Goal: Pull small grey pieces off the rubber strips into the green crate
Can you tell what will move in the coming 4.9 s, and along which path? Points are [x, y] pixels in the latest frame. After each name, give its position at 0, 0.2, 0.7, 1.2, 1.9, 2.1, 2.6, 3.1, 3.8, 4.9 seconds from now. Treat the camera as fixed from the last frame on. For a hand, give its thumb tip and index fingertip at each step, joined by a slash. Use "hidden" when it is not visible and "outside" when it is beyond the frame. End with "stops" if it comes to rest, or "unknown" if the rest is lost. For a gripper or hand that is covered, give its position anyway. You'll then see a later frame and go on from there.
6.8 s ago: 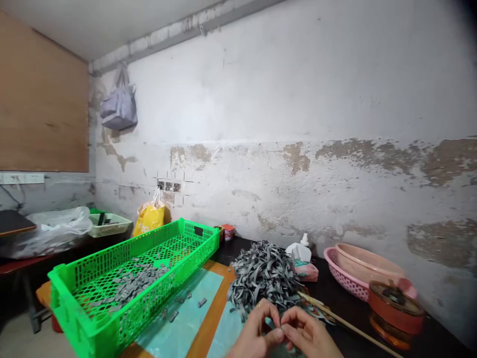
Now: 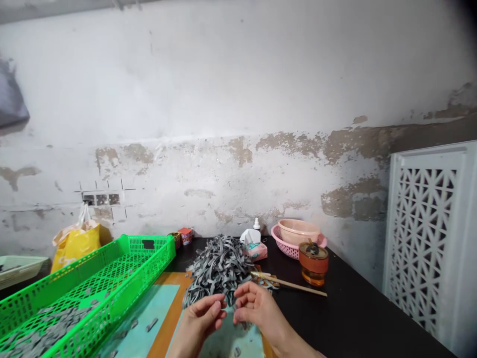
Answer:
small grey rubber strip: [229, 309] [230, 306] [230, 310] [233, 318] [232, 318] [236, 319] [233, 329] [234, 331] [235, 334] [226, 309]
left hand: [224, 302]/[225, 299] [227, 300]/[229, 294] [229, 311]/[228, 302] [234, 319]/[234, 310] [231, 318]/[232, 309] [230, 316]/[228, 305] [232, 322]/[228, 312] [235, 326]/[230, 321] [237, 326]/[233, 323] [226, 315]/[231, 302]
right hand: [231, 317]/[236, 298] [230, 317]/[234, 307] [232, 316]/[235, 311] [232, 320]/[238, 310] [229, 323]/[236, 311] [235, 315]/[233, 313] [238, 333]/[235, 334] [235, 336]/[241, 329] [237, 334]/[239, 332] [230, 319]/[235, 316]

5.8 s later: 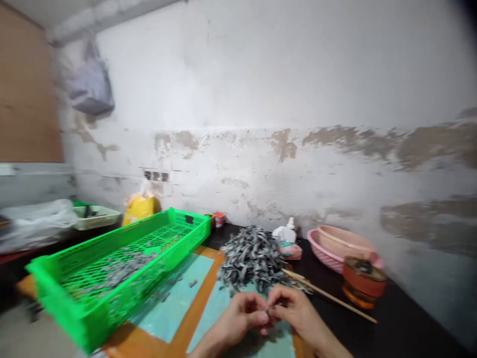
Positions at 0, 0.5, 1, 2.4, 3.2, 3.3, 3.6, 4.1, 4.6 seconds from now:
small grey rubber strip: [269, 312] [268, 314] [267, 315] [269, 301] [266, 296] stops

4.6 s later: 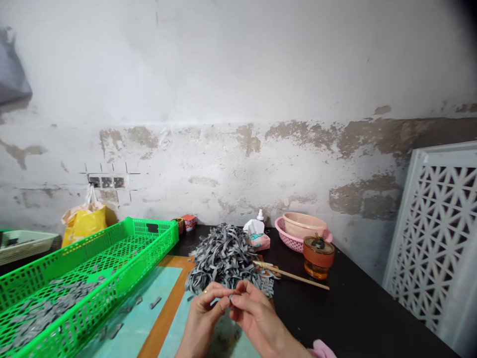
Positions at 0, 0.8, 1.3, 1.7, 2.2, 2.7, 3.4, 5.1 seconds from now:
small grey rubber strip: [230, 298] [231, 299] [231, 299] [231, 305] [229, 309] [228, 301] hidden hidden
left hand: [232, 297]/[236, 295] [235, 300]/[238, 304] [232, 298]/[230, 300] [234, 303]/[233, 312] [230, 301]/[229, 311] [228, 295]/[230, 296] [231, 295]/[226, 307] [221, 323]/[220, 330]
right hand: [234, 300]/[240, 291] [233, 300]/[241, 294] [230, 303]/[240, 291] [230, 309]/[236, 302] [228, 310]/[234, 306] [229, 303]/[235, 302] [232, 304]/[230, 306] [240, 288]/[236, 290]

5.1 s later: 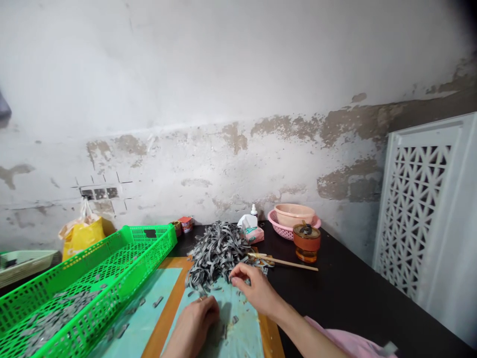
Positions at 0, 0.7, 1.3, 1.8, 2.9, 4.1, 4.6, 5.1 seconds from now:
small grey rubber strip: [229, 277] [226, 284] [227, 286] [228, 288] [230, 298] [230, 300] [226, 298] [223, 293]
left hand: [220, 312]/[218, 318] [227, 286]/[226, 284] [225, 290]/[218, 284] [229, 294]/[223, 286] [227, 296]/[224, 294] [231, 299]/[226, 301] [225, 295]/[220, 297] [224, 290]/[229, 290]
right hand: [234, 279]/[231, 281] [225, 285]/[226, 284] [230, 289]/[232, 275] [229, 295]/[232, 279] [232, 301]/[231, 299] [231, 304]/[233, 302] [230, 299]/[230, 300] [224, 295]/[228, 296]

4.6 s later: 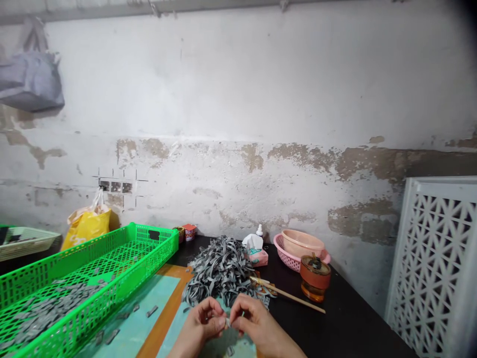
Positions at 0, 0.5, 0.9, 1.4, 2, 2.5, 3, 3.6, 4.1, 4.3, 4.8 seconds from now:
small grey rubber strip: [227, 321] [226, 315] [225, 306] [228, 315] [230, 313] [230, 316] [231, 318] [230, 321] [228, 319] [229, 318] [228, 314]
left hand: [228, 317]/[221, 318] [227, 311]/[231, 313] [227, 312]/[223, 313] [230, 320]/[225, 318] [232, 318]/[227, 319] [235, 322]/[230, 322] [233, 320]/[234, 318] [232, 322]/[233, 320] [234, 322]/[234, 321] [233, 321]/[234, 317] [232, 318]/[234, 309]
right hand: [231, 324]/[231, 325] [227, 317]/[229, 320] [226, 319]/[228, 305] [229, 315]/[231, 317] [228, 321]/[233, 311] [227, 328]/[232, 310] [231, 321]/[237, 304] [230, 321]/[238, 307] [231, 316]/[238, 310] [232, 314]/[238, 310] [230, 315]/[236, 304]

